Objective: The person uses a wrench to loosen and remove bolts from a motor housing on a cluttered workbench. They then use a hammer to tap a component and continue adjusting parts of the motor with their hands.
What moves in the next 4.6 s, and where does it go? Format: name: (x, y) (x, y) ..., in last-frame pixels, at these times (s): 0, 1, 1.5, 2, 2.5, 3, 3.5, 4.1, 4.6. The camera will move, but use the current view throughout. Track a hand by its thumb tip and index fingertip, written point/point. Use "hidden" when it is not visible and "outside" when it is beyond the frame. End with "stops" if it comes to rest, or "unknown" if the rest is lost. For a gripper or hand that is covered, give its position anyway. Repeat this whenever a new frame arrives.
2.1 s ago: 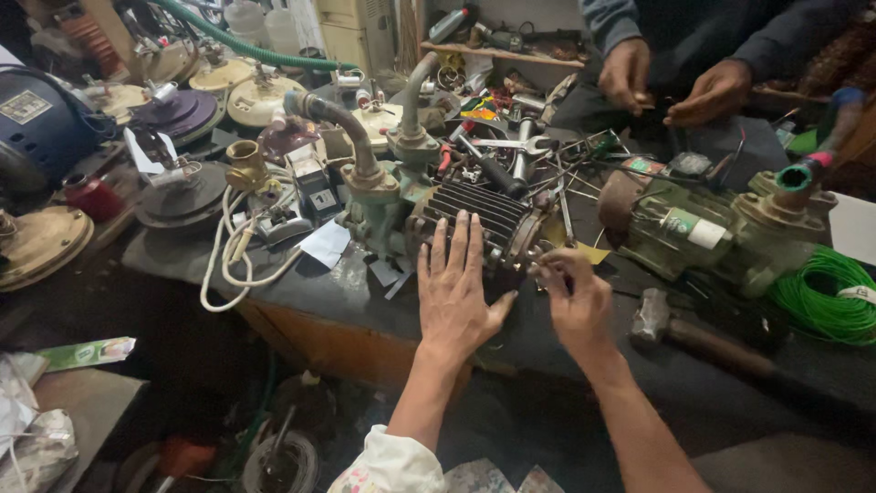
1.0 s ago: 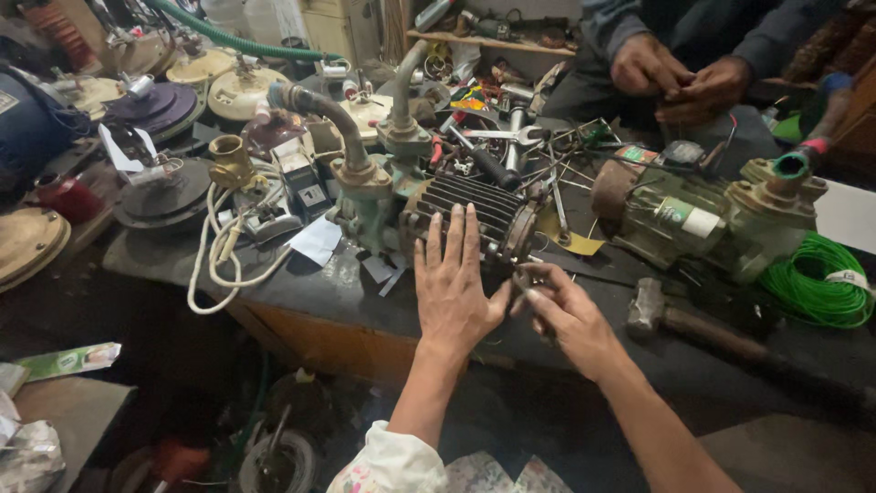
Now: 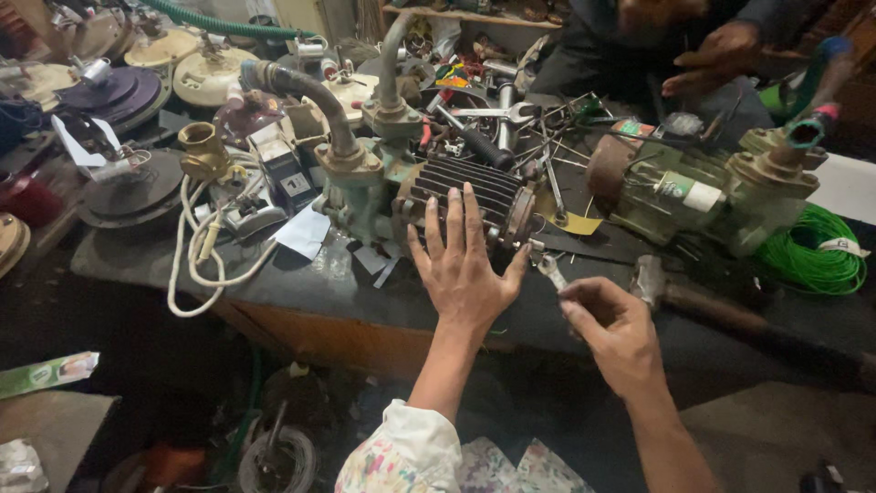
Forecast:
small silver wrench: (558, 279) (533, 284) (575, 227) (525, 296) (517, 293) (580, 246) (521, 287) (551, 286) (519, 289)
right hand: (565, 307)/(560, 297) (517, 287)/(527, 277) (585, 215)/(569, 220) (513, 299)/(518, 289) (513, 301)/(512, 289) (579, 239)/(571, 242) (515, 293)/(519, 283) (534, 288)/(541, 281) (517, 292)/(514, 281)

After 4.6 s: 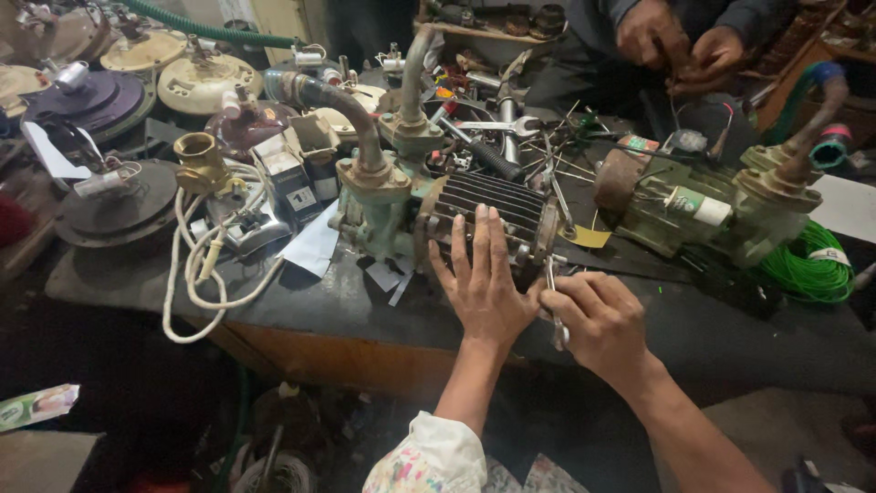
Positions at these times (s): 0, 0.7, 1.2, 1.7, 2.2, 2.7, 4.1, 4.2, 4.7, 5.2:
small silver wrench: (554, 304) (575, 305) (555, 311) (551, 305) (552, 308) (628, 235) (594, 291) (575, 308) (556, 302) (592, 239)
left hand: (548, 267)/(491, 212) (556, 263)/(496, 211) (547, 266)/(495, 211) (536, 280)/(504, 210) (548, 287)/(503, 212) (552, 294)/(507, 214) stops
right hand: (551, 307)/(549, 296) (560, 310)/(568, 299) (546, 312)/(547, 303) (551, 303)/(548, 294) (540, 329)/(549, 304) (646, 224)/(617, 240) (569, 297)/(580, 289) (553, 314)/(567, 305) (544, 311)/(550, 297) (598, 225)/(580, 244)

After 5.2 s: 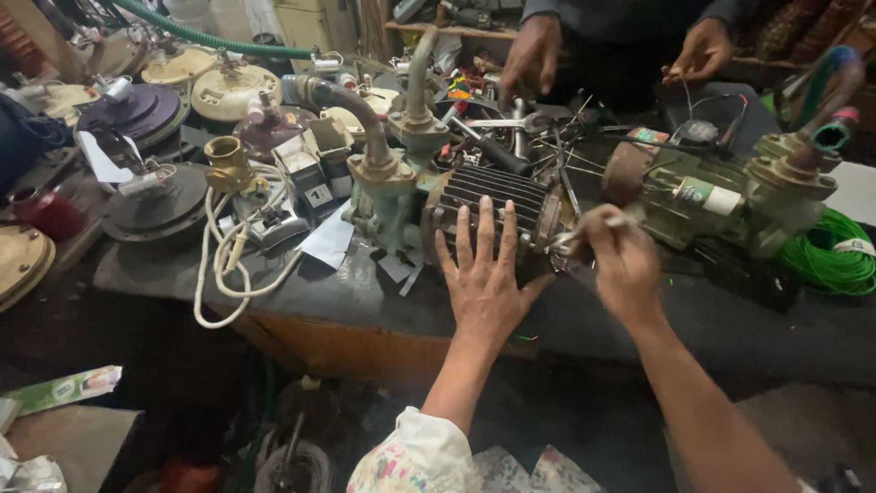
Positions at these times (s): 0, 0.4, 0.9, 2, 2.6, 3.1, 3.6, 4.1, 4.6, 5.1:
small silver wrench: (589, 230) (556, 295) (548, 289) (552, 283) (574, 289) (564, 274) (577, 284) (547, 296) (546, 298) (539, 296)
left hand: (552, 279)/(508, 204) (546, 279)/(506, 204) (538, 282)/(506, 204) (543, 288)/(506, 206) (548, 280)/(508, 206) (552, 284)/(508, 208) (548, 282)/(508, 204) (538, 284)/(509, 205) (539, 284)/(509, 205) (529, 275)/(507, 206)
right hand: (593, 216)/(578, 236) (538, 301)/(549, 290) (538, 289)/(543, 282) (543, 283)/(548, 275) (558, 292)/(564, 286) (543, 268)/(550, 268) (558, 284)/(567, 273) (533, 290)/(540, 283) (532, 300)/(538, 291) (533, 293)/(540, 287)

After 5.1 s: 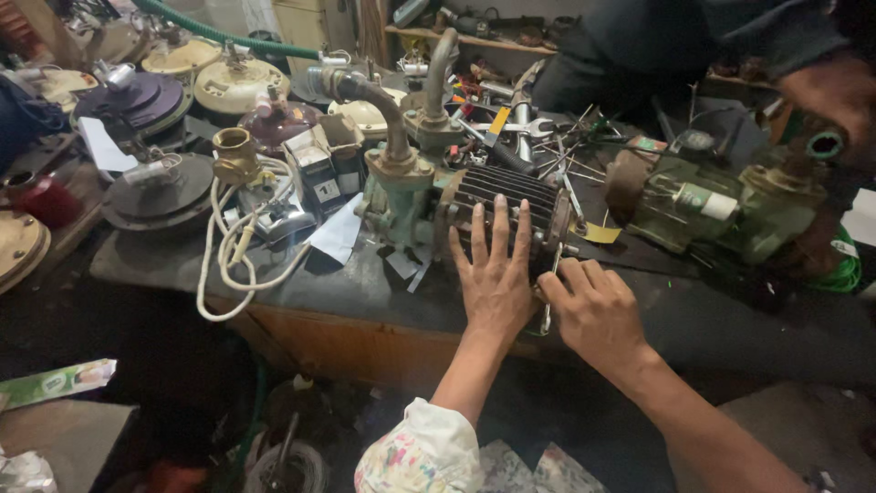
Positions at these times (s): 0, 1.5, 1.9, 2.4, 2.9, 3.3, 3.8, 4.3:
small silver wrench: (550, 292) (570, 282) (592, 227) (575, 278) (558, 282) (609, 237) (632, 245) (651, 251)
left hand: (538, 272)/(522, 203) (561, 274)/(525, 203) (560, 275)/(526, 204) (559, 271)/(523, 204) (542, 272)/(522, 207) (557, 270)/(523, 201) stops
right hand: (545, 289)/(551, 283) (551, 295)/(565, 285) (591, 215)/(582, 238) (558, 292)/(572, 283) (548, 296)/(552, 282) (607, 230)/(595, 238) (627, 273)/(617, 249) (573, 274)/(568, 264)

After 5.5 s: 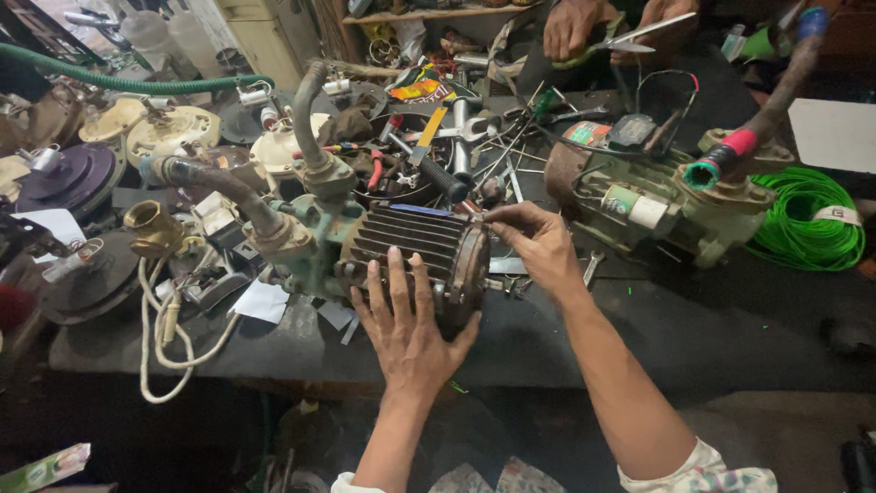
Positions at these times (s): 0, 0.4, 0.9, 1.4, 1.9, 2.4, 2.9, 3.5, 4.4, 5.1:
small silver wrench: (591, 268) (591, 268) (591, 268) (591, 268) (591, 268) (591, 268) (591, 268) (576, 237) (510, 226) (529, 225)
pump motor with dark finned housing and bent pipes: (397, 252) (397, 252) (397, 252) (397, 252) (397, 252) (397, 252) (398, 255) (425, 254) (432, 266) (435, 261)
left hand: (476, 314)/(414, 257) (479, 313)/(415, 258) (476, 314)/(416, 259) (478, 317)/(416, 259) (478, 317)/(416, 260) (477, 319)/(413, 259) (450, 287)/(391, 218) (476, 210)/(499, 178) (473, 213)/(503, 181) (471, 208)/(497, 174)
right hand: (496, 229)/(491, 220) (491, 231)/(495, 220) (487, 218)/(495, 223) (491, 225)/(500, 222) (485, 222)/(494, 222) (487, 221)/(495, 222) (588, 271)/(577, 246) (577, 266)/(573, 251) (501, 229)/(508, 198) (537, 198)/(533, 195)

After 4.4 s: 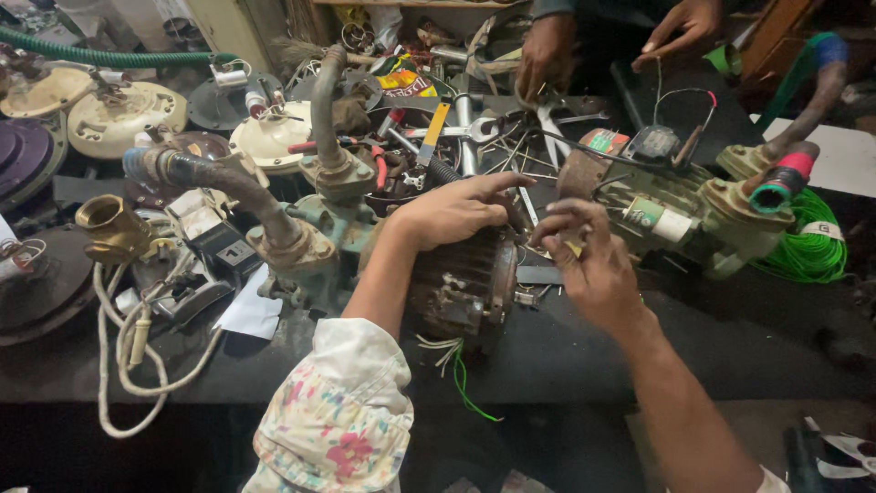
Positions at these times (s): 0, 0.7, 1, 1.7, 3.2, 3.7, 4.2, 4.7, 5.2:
small silver wrench: (558, 236) (548, 230) (584, 234) (558, 228) (562, 207) (545, 257) (543, 210) (551, 230) (530, 239)
left hand: (506, 219)/(536, 185) (502, 212)/(528, 177) (501, 213)/(529, 178) (500, 214)/(528, 182) (501, 212)/(528, 188) (502, 213)/(525, 191) (503, 210)/(526, 186) (503, 204)/(523, 184) (501, 190)/(521, 168)
right hand: (545, 238)/(556, 206) (557, 203)/(552, 199) (584, 233)/(580, 224) (551, 232)/(567, 191) (589, 192)/(596, 172) (532, 253)/(546, 239) (562, 180)/(556, 172) (577, 203)/(574, 195) (519, 240)/(523, 229)

